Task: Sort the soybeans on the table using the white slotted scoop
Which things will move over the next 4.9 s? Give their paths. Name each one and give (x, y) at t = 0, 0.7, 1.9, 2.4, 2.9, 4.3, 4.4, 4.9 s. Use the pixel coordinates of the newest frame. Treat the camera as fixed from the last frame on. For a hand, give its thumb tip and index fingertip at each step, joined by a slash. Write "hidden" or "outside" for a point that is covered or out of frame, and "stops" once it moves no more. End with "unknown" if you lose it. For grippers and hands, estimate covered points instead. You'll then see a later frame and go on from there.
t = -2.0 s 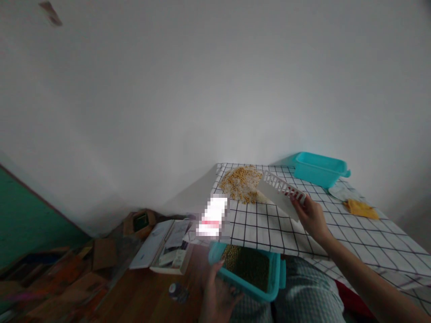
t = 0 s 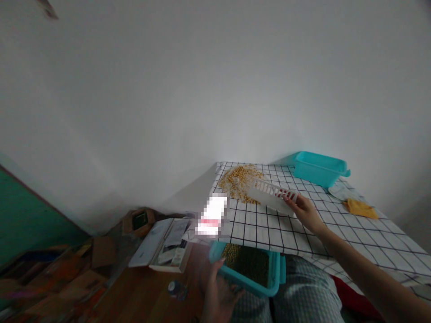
white slotted scoop: (273, 196) (263, 193) (261, 196) (263, 195) (263, 195) (274, 217) (267, 211) (261, 232)
right hand: (286, 199)/(280, 197) (278, 195)/(270, 193) (276, 197)/(269, 195) (277, 196)/(270, 194) (278, 196)/(271, 193) (292, 227)/(283, 219) (285, 219)/(276, 212) (277, 235)/(266, 229)

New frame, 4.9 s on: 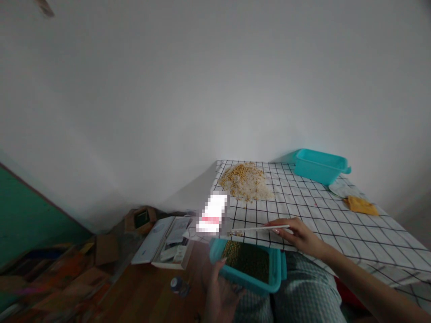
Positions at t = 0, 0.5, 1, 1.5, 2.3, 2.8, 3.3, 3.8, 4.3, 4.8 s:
white slotted scoop: (261, 229) (279, 194) (264, 190) (250, 163) (257, 179) (256, 182) (256, 187) (255, 187) (256, 191) (254, 194)
right hand: (277, 232)/(266, 226) (295, 196)/(288, 193) (276, 184)/(269, 183) (261, 163)/(256, 163) (270, 176)/(264, 176) (270, 181)/(263, 180) (270, 187)/(263, 186) (269, 186)/(261, 185) (270, 191)/(263, 191) (268, 195)/(260, 193)

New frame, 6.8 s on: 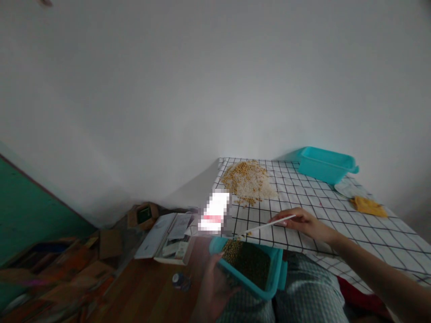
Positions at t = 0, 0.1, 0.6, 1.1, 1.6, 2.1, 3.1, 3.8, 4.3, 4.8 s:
white slotted scoop: (268, 224) (271, 227) (277, 195) (273, 201) (275, 201) (279, 200) (281, 207) (286, 225) (279, 232) (265, 222)
right hand: (283, 224)/(273, 222) (289, 226)/(279, 224) (293, 200)/(286, 198) (288, 205)/(280, 202) (290, 204)/(284, 202) (295, 203)/(288, 201) (299, 209)/(292, 206) (303, 231)/(294, 225) (297, 244)/(288, 232) (283, 231)/(270, 223)

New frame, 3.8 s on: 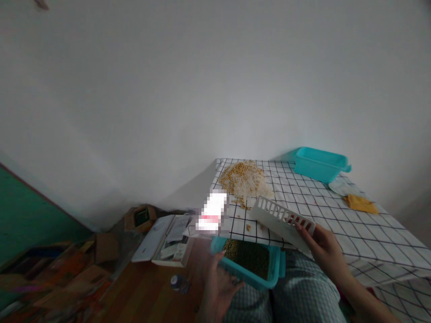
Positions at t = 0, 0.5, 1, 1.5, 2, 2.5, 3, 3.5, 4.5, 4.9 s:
white slotted scoop: (281, 223) (275, 230) (261, 221) (276, 211) (269, 201) (259, 186) (257, 187) (254, 188) (295, 217) (287, 231)
right hand: (297, 228)/(290, 222) (292, 241)/(283, 229) (278, 229)/(266, 221) (294, 215)/(286, 211) (285, 201)/(278, 199) (275, 184)/(268, 184) (271, 185)/(264, 184) (267, 185)/(260, 184) (308, 217)/(305, 213) (303, 234)/(299, 228)

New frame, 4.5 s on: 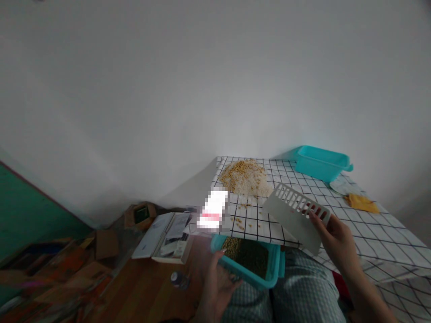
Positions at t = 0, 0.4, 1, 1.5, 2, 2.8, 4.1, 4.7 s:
white slotted scoop: (296, 215) (288, 229) (285, 223) (257, 203) (256, 213) (279, 197) (275, 203) (274, 204)
right hand: (309, 216)/(306, 212) (305, 233)/(300, 226) (301, 227)/(294, 221) (272, 196)/(267, 194) (272, 203)/(266, 201) (295, 196)/(289, 192) (291, 200)/(285, 197) (291, 200)/(286, 197)

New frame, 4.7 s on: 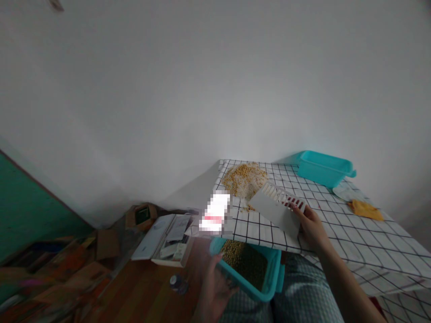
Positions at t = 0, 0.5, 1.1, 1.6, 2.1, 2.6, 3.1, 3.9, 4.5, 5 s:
white slotted scoop: (277, 208) (274, 210) (272, 211) (271, 212) (270, 214) (266, 212) (263, 215) (261, 219) (269, 217) (270, 189)
right hand: (294, 205)/(289, 202) (291, 207)/(284, 203) (289, 207)/(282, 204) (287, 208)/(281, 205) (287, 208)/(281, 206) (282, 206)/(276, 205) (279, 207)/(273, 207) (276, 211)/(270, 210) (285, 207)/(278, 207) (282, 185)/(278, 185)

